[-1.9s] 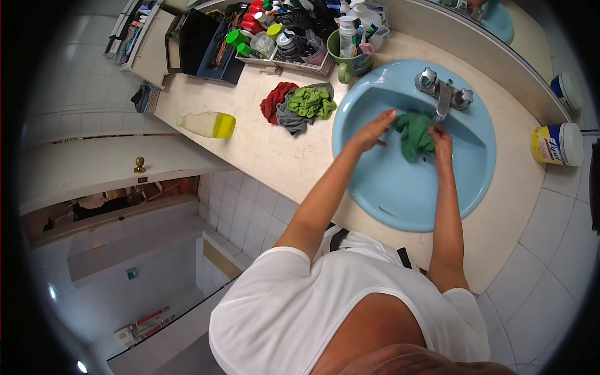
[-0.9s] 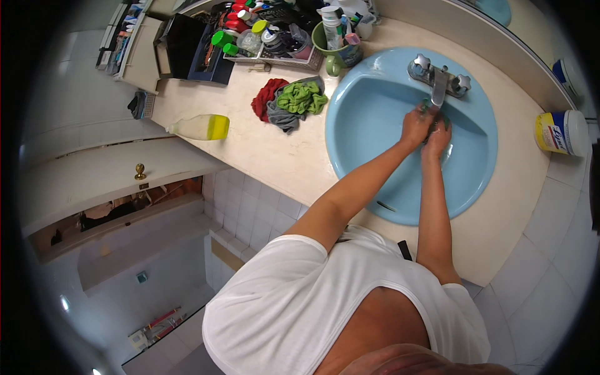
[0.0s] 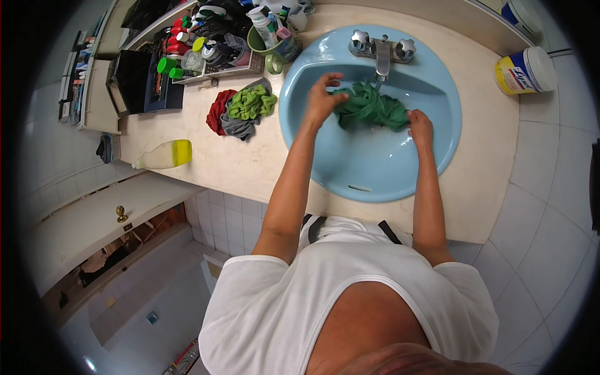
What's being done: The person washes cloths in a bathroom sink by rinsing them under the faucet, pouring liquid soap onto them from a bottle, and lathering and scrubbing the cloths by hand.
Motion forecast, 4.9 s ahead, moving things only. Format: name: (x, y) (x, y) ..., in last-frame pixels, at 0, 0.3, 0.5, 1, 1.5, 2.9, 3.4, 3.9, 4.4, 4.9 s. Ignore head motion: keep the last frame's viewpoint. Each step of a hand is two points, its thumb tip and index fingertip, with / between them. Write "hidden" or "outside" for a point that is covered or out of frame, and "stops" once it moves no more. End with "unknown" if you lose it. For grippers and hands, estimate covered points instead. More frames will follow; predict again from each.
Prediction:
dark green cloth: (370, 108) (378, 99) (367, 101) (364, 100) (364, 102) (353, 99) (372, 105) (371, 108) (364, 106) (375, 107)
left hand: (348, 95)/(341, 77) (347, 88)/(342, 76) (387, 80)/(392, 84) (353, 94)/(350, 82) (365, 93)/(365, 90) (348, 90)/(358, 91) (356, 73)/(355, 78) (358, 115)/(353, 94) (339, 91)/(348, 97) (370, 83)/(363, 81)
right hand: (407, 112)/(408, 114) (420, 100)/(423, 97) (400, 100)/(400, 95) (373, 78)/(363, 76) (387, 83)/(380, 79) (355, 94)/(359, 88) (398, 96)/(402, 86) (377, 130)/(386, 98) (378, 105)/(376, 86) (386, 128)/(380, 107)

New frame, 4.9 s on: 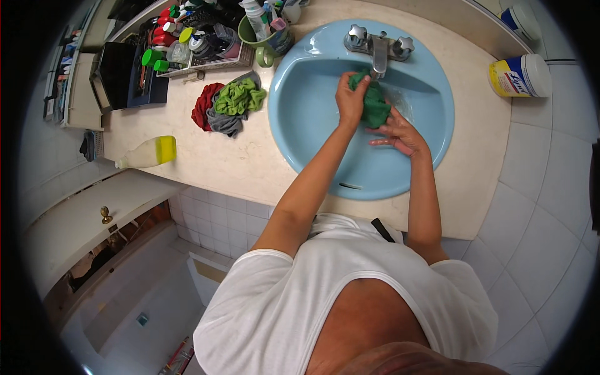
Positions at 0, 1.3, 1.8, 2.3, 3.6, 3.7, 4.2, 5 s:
dark green cloth: (373, 103) (375, 119) (364, 132) (361, 140) (363, 124) (363, 125) (360, 102) (370, 105)
left hand: (369, 78)/(361, 76) (376, 112)/(372, 107) (355, 156)/(358, 150) (343, 129)/(347, 114) (348, 122)/(348, 115) (353, 106)/(350, 102) (340, 74)/(347, 74) (352, 71)/(353, 75)
right hand: (383, 125)/(377, 104) (395, 105)/(396, 107) (391, 127)/(396, 127) (375, 118)/(376, 107) (349, 94)/(346, 91) (363, 101)/(365, 84) (374, 98)/(378, 86) (385, 87)/(397, 87)

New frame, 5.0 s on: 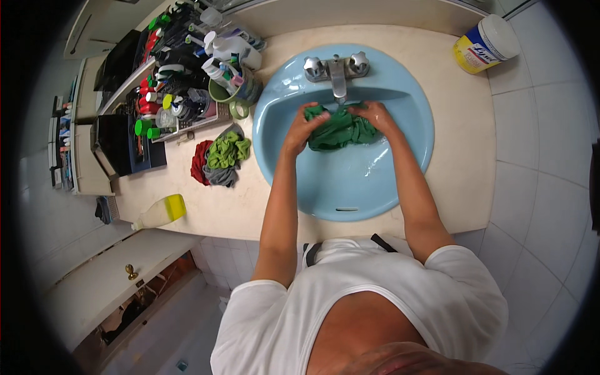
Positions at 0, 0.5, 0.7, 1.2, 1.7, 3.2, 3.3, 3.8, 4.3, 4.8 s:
dark green cloth: (342, 128) (323, 131) (333, 123) (332, 133) (335, 139) (341, 116) (349, 114) (342, 113) (352, 131) (339, 125)
left hand: (314, 104)/(317, 106) (306, 106)/(320, 108) (320, 105)/(333, 105) (324, 121)/(316, 116) (326, 123)/(324, 121) (345, 105)/(336, 99) (355, 114)/(345, 107) (323, 99)/(331, 101) (339, 116)/(346, 120) (290, 124)/(284, 116)
right hand: (351, 107)/(364, 102) (318, 110)/(327, 102) (320, 108)/(329, 106) (325, 118)/(322, 112) (329, 107)/(323, 107) (362, 105)/(343, 109) (361, 94)/(347, 97) (333, 94)/(334, 95) (343, 112)/(351, 114) (392, 110)/(393, 107)

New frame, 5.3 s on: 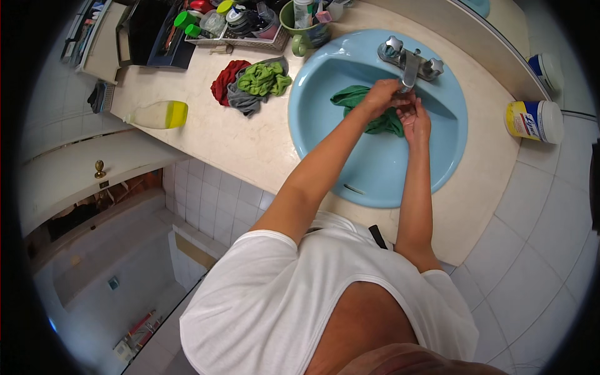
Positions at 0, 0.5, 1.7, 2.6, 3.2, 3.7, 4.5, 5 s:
dark green cloth: (373, 112) (385, 119) (364, 99) (381, 124) (387, 112) (381, 119) (375, 107) (380, 103)
left hand: (406, 83)/(412, 91) (367, 124)/(370, 106) (352, 103)/(348, 92) (413, 111)/(412, 109) (383, 83)/(391, 91) (377, 86)/(383, 91) (364, 86)/(369, 90) (374, 85)/(382, 92)
right hand: (419, 98)/(412, 95) (366, 86)/(355, 89) (403, 127)/(413, 107) (402, 115)/(407, 99) (369, 98)/(375, 90) (383, 93)/(383, 91) (388, 98)/(390, 95) (374, 89)/(380, 93)

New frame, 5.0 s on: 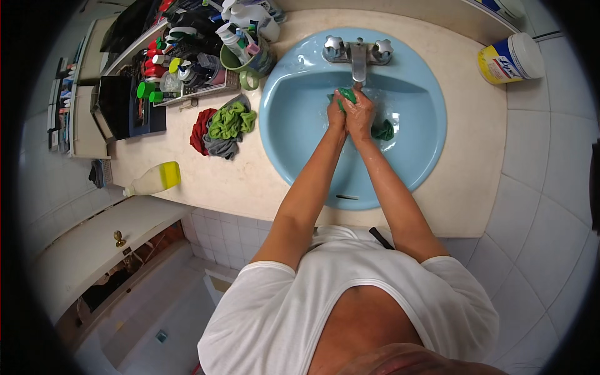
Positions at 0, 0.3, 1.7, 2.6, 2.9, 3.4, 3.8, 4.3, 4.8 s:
dark green cloth: (350, 103) (360, 112) (359, 104) (352, 109) (353, 105) (342, 110) (354, 131) (317, 127) (334, 118)
left hand: (339, 88)/(350, 92) (339, 102)/(332, 100) (328, 82)/(349, 92) (363, 94)/(353, 89) (349, 86)/(340, 78) (329, 97)/(341, 99) (338, 110)/(348, 117) (291, 106)/(300, 111) (323, 118)/(316, 102)
right hand: (337, 93)/(346, 94) (389, 88)/(394, 88) (375, 100)/(347, 93) (342, 121)/(353, 110) (372, 94)/(352, 97) (338, 93)/(345, 90) (358, 120)/(366, 100) (338, 118)/(337, 97) (352, 84)/(346, 87)

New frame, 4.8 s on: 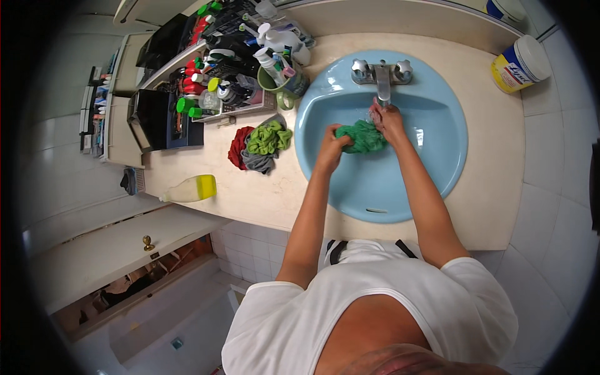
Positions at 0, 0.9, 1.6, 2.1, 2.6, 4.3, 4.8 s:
dark green cloth: (361, 137) (387, 128) (388, 124) (381, 125) (391, 122) (413, 118) (393, 127)
left hand: (351, 137)/(344, 122) (376, 117)/(374, 106) (394, 108)/(386, 101) (369, 100)/(380, 102) (408, 128)/(397, 119) (395, 128)/(387, 111) (381, 97)/(383, 103)
right hand: (376, 104)/(371, 108) (408, 103)/(398, 103) (409, 108)/(389, 111) (393, 109)/(388, 106) (407, 103)/(384, 103) (425, 103)/(423, 102) (402, 105)/(402, 100)

